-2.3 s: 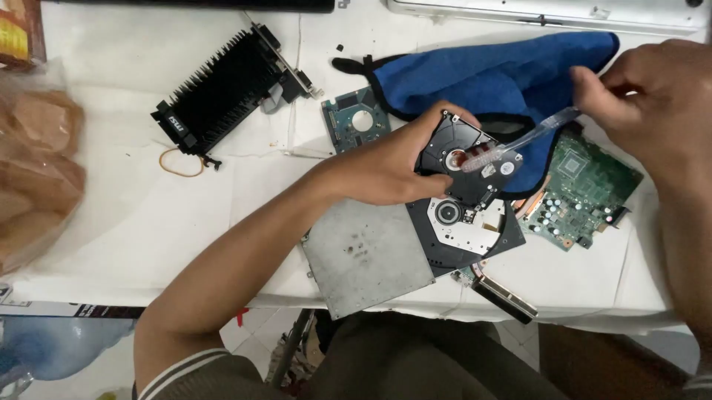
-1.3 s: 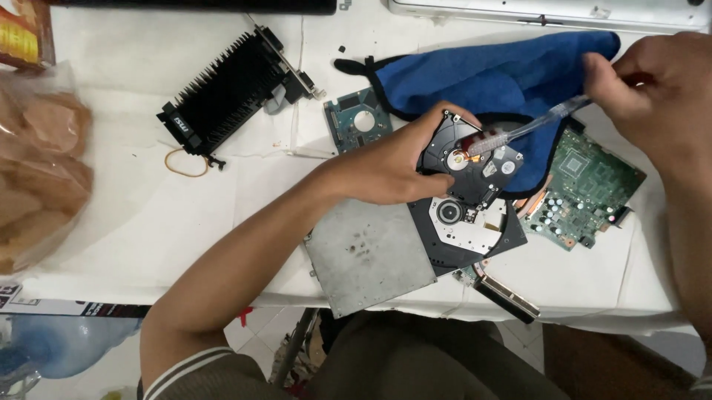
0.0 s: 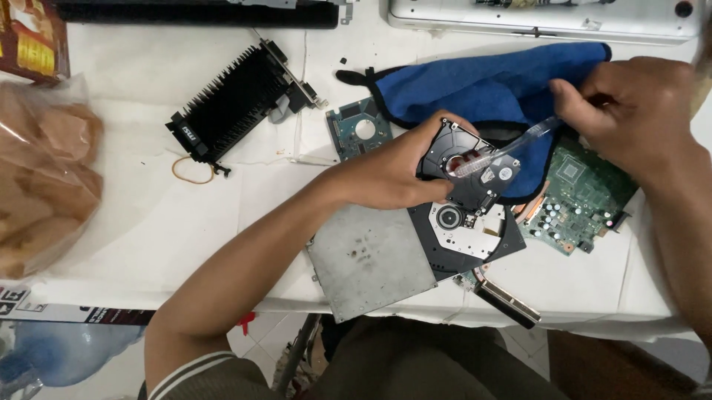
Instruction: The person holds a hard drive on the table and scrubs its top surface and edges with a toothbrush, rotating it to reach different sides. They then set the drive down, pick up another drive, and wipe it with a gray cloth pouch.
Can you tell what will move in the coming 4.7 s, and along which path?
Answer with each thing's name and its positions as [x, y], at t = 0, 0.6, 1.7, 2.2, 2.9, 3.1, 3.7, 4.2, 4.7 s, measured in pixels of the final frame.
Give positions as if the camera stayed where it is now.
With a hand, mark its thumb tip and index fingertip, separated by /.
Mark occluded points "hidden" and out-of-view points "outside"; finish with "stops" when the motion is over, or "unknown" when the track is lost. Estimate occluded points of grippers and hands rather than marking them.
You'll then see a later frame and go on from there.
clear plastic toothbrush: [530, 136] [525, 139] [517, 146] stops
right hand: [554, 83]/[591, 109] [547, 89]/[586, 114] [535, 99]/[575, 129] [534, 100]/[578, 130] [535, 100]/[577, 131] [535, 99]/[575, 129] [534, 101]/[566, 130] stops

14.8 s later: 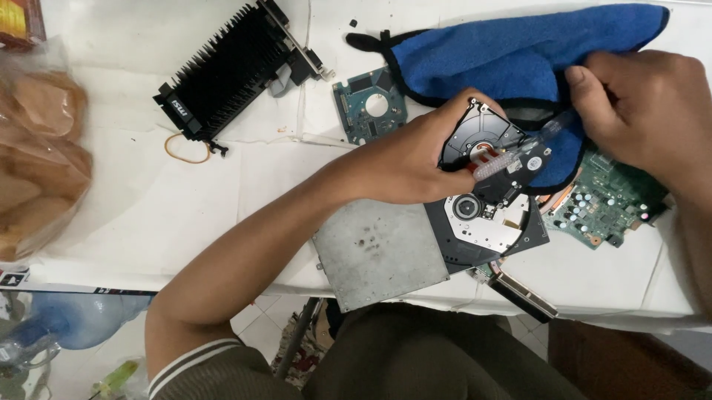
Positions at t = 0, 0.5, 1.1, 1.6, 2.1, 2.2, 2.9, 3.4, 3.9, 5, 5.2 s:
clear plastic toothbrush: [550, 129] [549, 129] [549, 129] [549, 128] [549, 126] [554, 124] [561, 119] [562, 120] [552, 124] [539, 136] [555, 119]
left hand: [477, 181]/[501, 125] [473, 180]/[500, 124] [474, 178]/[500, 123] [474, 179]/[500, 124] [477, 180]/[500, 124] [478, 181]/[501, 128] [478, 180]/[504, 124] [482, 190]/[504, 99] [473, 198]/[495, 115] stops
right hand: [576, 74]/[609, 108] [574, 73]/[609, 108] [576, 72]/[611, 106] [576, 72]/[611, 107] [577, 71]/[613, 104] [581, 66]/[617, 105] [595, 47]/[643, 93] [590, 51]/[638, 94] [590, 49]/[635, 101] [571, 65]/[610, 100] [593, 45]/[647, 94]

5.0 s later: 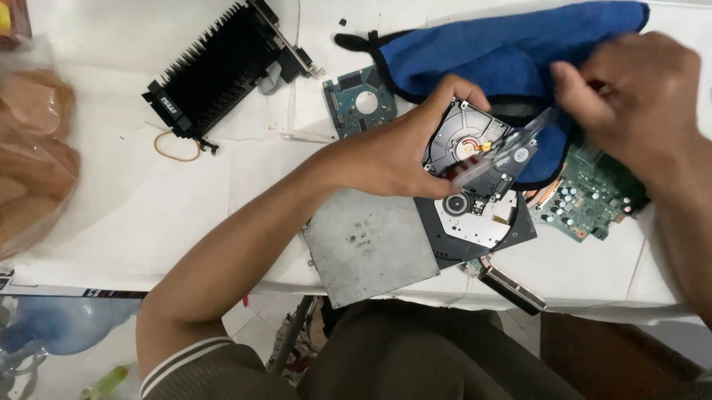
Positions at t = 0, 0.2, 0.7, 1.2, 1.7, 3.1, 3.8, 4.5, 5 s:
clear plastic toothbrush: [526, 133] [542, 116] [545, 114] [520, 121] [545, 99] [524, 121] [536, 121] [544, 113] [520, 138]
right hand: [556, 63]/[594, 98] [577, 44]/[628, 91] [579, 46]/[611, 90] [551, 66]/[582, 105] [585, 40]/[619, 93] [549, 66]/[580, 102] [561, 60]/[603, 102] [576, 51]/[617, 101] [541, 92]/[585, 114]

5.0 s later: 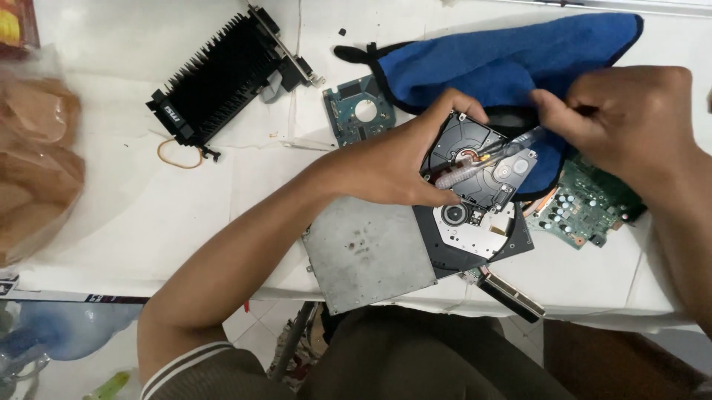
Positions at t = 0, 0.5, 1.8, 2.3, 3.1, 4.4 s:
clear plastic toothbrush: [514, 146] [534, 125] [531, 127] [516, 144] stops
right hand: [533, 101]/[576, 122] [559, 64]/[609, 111] [552, 67]/[594, 109] [538, 96]/[585, 121] [539, 90]/[595, 123] [533, 94]/[589, 129]

